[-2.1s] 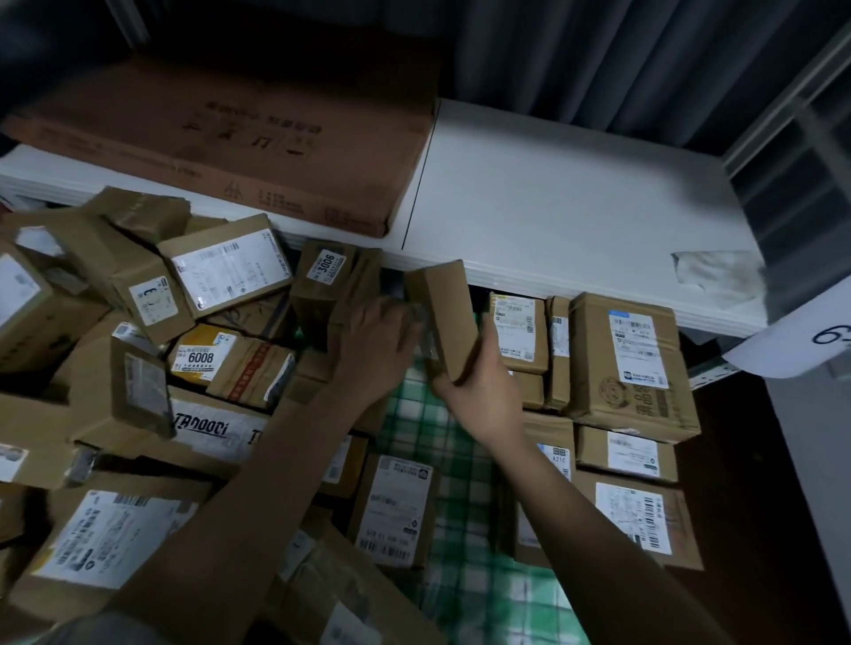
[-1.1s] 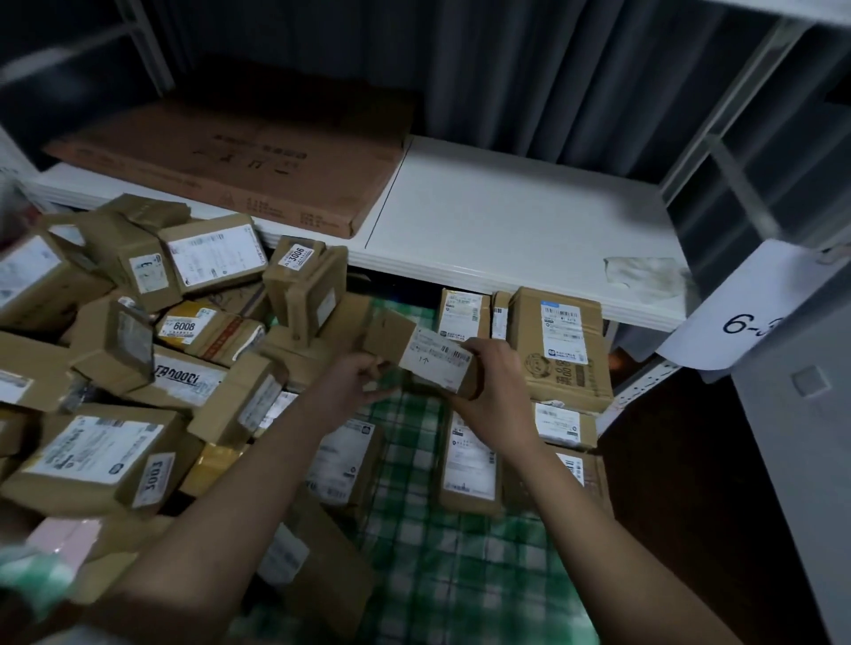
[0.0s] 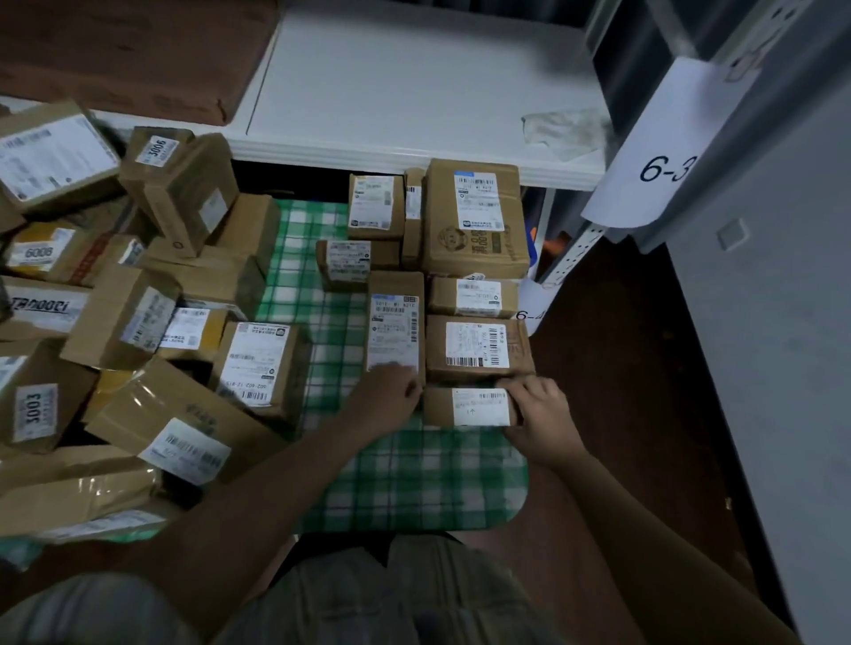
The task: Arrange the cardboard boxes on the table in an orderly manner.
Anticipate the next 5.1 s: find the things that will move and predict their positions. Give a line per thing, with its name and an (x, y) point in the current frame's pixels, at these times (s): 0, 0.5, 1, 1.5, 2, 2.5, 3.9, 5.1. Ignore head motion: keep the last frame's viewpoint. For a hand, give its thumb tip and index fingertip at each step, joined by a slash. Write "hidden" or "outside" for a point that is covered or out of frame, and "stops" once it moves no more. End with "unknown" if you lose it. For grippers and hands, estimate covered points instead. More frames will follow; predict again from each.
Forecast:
small narrow cardboard box with white label: (471, 406) (471, 391) (469, 392) (485, 391) stops
cardboard box with large shipping label: (259, 368) (259, 368) (259, 368) (259, 368) (259, 368) (251, 376) (295, 330) (324, 312)
left hand: (418, 383)/(415, 388) (418, 401)/(426, 349) (425, 399)/(427, 345) (351, 347)/(352, 321) (225, 325)/(225, 325) (223, 318)/(231, 309) (279, 307)/(273, 304) (315, 314)/(302, 269)
right hand: (500, 430)/(497, 385) (495, 423)/(500, 375) (481, 432)/(491, 373) (393, 365)/(388, 329) (289, 365)/(242, 336) (277, 362)/(222, 344) (313, 304)/(348, 268) (361, 316)/(389, 285)

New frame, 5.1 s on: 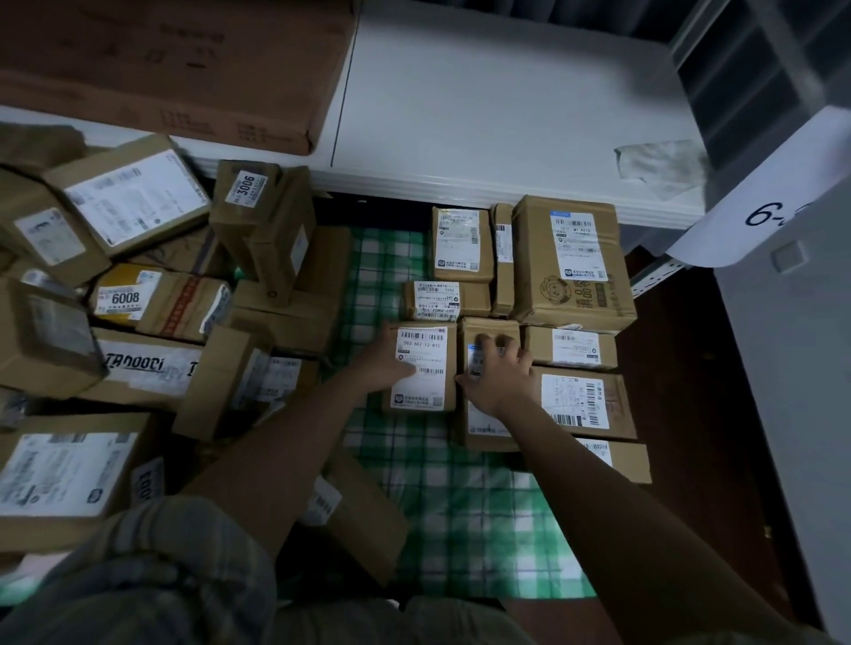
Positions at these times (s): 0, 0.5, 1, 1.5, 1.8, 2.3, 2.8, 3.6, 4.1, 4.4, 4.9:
long cardboard box with wraparound label: hidden hidden (329, 448) (380, 426) (430, 465) (544, 522) (595, 520) (574, 508) (565, 506) stops
left hand: (414, 371)/(394, 317) (324, 368)/(328, 347) (262, 344)/(276, 337) (307, 320)/(304, 319) (376, 375)/(366, 383) (484, 521)/(459, 507) (533, 508)/(511, 498) (510, 494)/(483, 485) (448, 463)/(431, 470) (328, 449)/(323, 448) (229, 400)/(192, 354)
right hand: (460, 373)/(484, 337) (323, 501)/(343, 406) (333, 438)/(344, 383) (362, 434)/(369, 391) (427, 489)/(431, 406) (542, 547)/(531, 488) (583, 551)/(580, 487) (565, 536)/(554, 476) (490, 477)/(479, 462) (366, 483)/(358, 463) (266, 397)/(256, 389)

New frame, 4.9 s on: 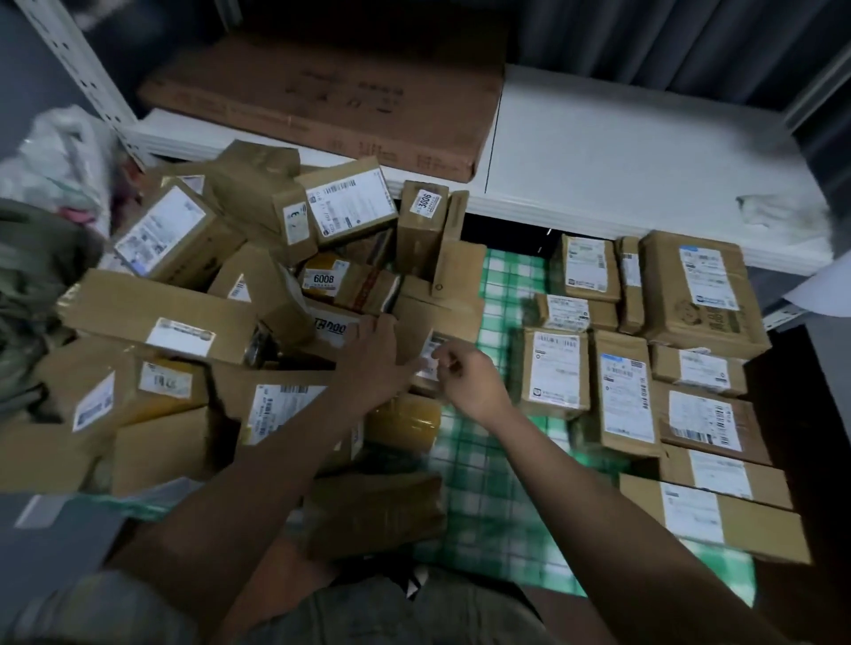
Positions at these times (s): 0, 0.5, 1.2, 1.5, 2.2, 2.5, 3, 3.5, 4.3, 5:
small cardboard box with barcode label: (415, 348) (452, 319) (538, 291) (536, 269) (532, 264) (532, 272) stops
flat cardboard mailer box: (451, 237) (451, 237) (451, 237) (451, 237) (451, 237) (451, 237) (451, 237) (451, 237) (461, 226) (524, 215)
left hand: (424, 358)/(393, 320) (443, 326)/(425, 294) (542, 290)/(512, 291) (538, 269)/(511, 267) (527, 265)/(516, 266) (527, 278)/(522, 280) (528, 286)/(529, 290) (515, 236)/(514, 230) (462, 226)/(442, 228) (491, 201)/(494, 200)
right hand: (445, 364)/(434, 358) (491, 331)/(484, 326) (579, 305)/(558, 312) (585, 294)/(576, 279) (586, 273)/(575, 259) (586, 280)/(576, 262) (584, 281)/(578, 256) (572, 281)/(577, 254) (515, 272)/(504, 263) (559, 237)/(575, 182)

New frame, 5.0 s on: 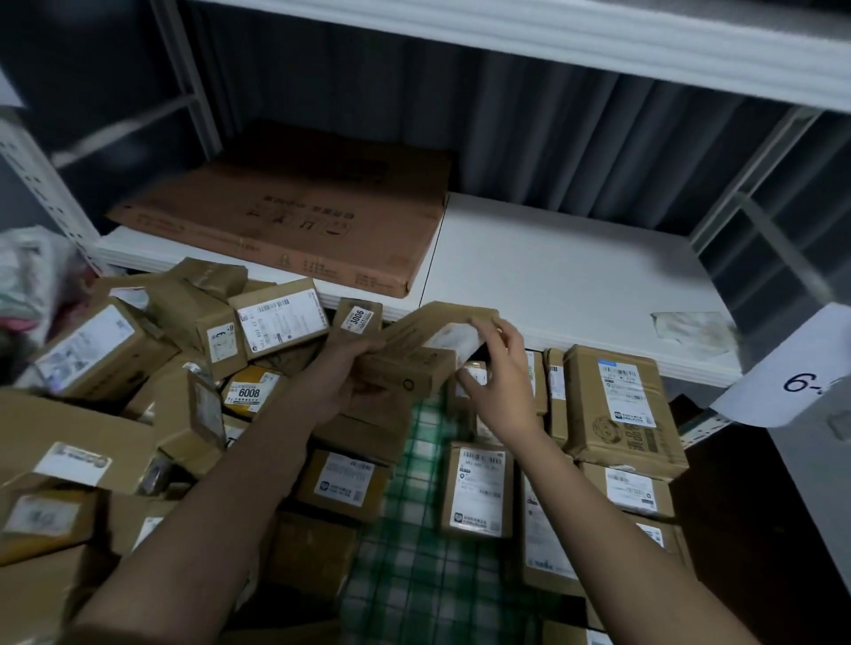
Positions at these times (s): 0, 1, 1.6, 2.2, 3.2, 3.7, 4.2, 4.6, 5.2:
flat cardboard mailer box: (428, 346) (423, 423) (457, 504) (424, 623) (435, 628) outside (492, 609) (505, 642) outside
left hand: (387, 339)/(393, 336) (400, 383)/(400, 369) (450, 510)/(421, 480) (424, 593)/(410, 560) (407, 631)/(399, 631) outside (459, 635)/(475, 625) outside/(512, 587) (510, 642)/(499, 592)
right hand: (459, 368)/(469, 320) (465, 389)/(458, 379) (508, 467)/(504, 476) (547, 530)/(536, 532) (556, 586)/(534, 566) (557, 596)/(536, 561) (515, 569)/(514, 559) (497, 596)/(514, 585) (501, 588)/(509, 572)

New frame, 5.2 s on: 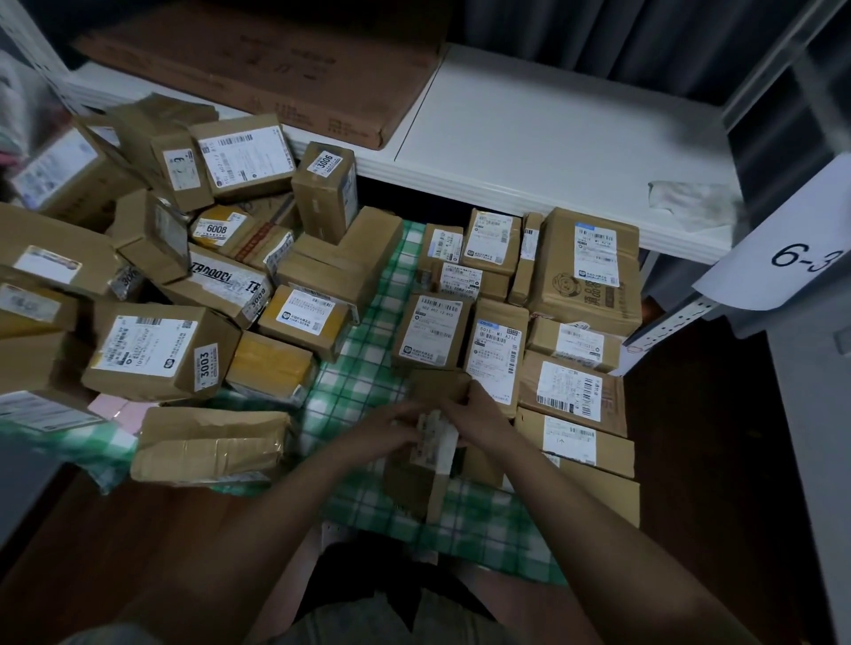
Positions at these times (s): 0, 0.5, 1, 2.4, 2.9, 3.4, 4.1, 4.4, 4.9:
flat cardboard mailer box: (428, 444) (383, 457) (406, 452) (410, 440) (425, 435) stops
taped cardboard box with rounded corners: (213, 446) (213, 446) (213, 446) (213, 446) (213, 446) (192, 437) (334, 242) (357, 219) (389, 196)
left hand: (431, 434)/(432, 404) (382, 436)/(383, 431) (395, 422)/(394, 423) (390, 417)/(394, 410) (276, 347)/(289, 349) (237, 326)/(259, 325) (314, 226)/(322, 234) (365, 218)/(346, 205) (390, 192)/(384, 187)
right hand: (432, 398)/(446, 393) (477, 374)/(478, 360) (483, 412)/(475, 367) (466, 394)/(465, 363) (291, 454)/(284, 395) (261, 439)/(243, 387) (396, 266)/(395, 273) (391, 251)/(403, 268) (409, 201)/(432, 228)

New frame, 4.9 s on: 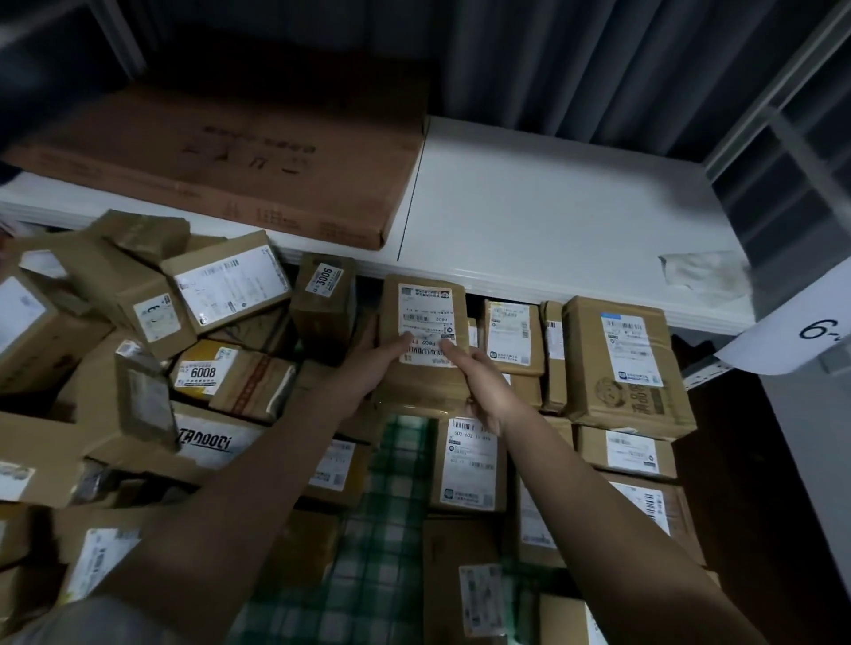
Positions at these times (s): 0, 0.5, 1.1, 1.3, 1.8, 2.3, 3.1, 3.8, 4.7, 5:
taped cardboard box with rounded corners: (423, 346) (465, 320) (457, 305) (460, 306) (461, 318) (406, 330) (400, 327) (400, 331) (375, 342) (375, 342)
plain brown cardboard box: hidden (379, 342) (383, 350) (388, 356) (393, 326) (355, 271) (357, 269) (353, 269) (344, 268) (359, 288)
left hand: (419, 333)/(404, 315) (365, 341)/(363, 326) (406, 344)/(393, 301) (413, 351)/(389, 305) (410, 324)/(388, 274) (362, 264)/(327, 212) (365, 261)/(336, 206) (358, 259)/(329, 203) (353, 268)/(314, 209) (314, 229)/(295, 216)
right hand: (440, 338)/(456, 346) (484, 318)/(502, 326) (477, 304)/(489, 305) (477, 308)/(490, 309) (478, 319)/(493, 316) (422, 323)/(436, 327) (350, 368)/(358, 328) (366, 383)/(368, 330) (342, 307)/(360, 242) (372, 320)/(371, 259)

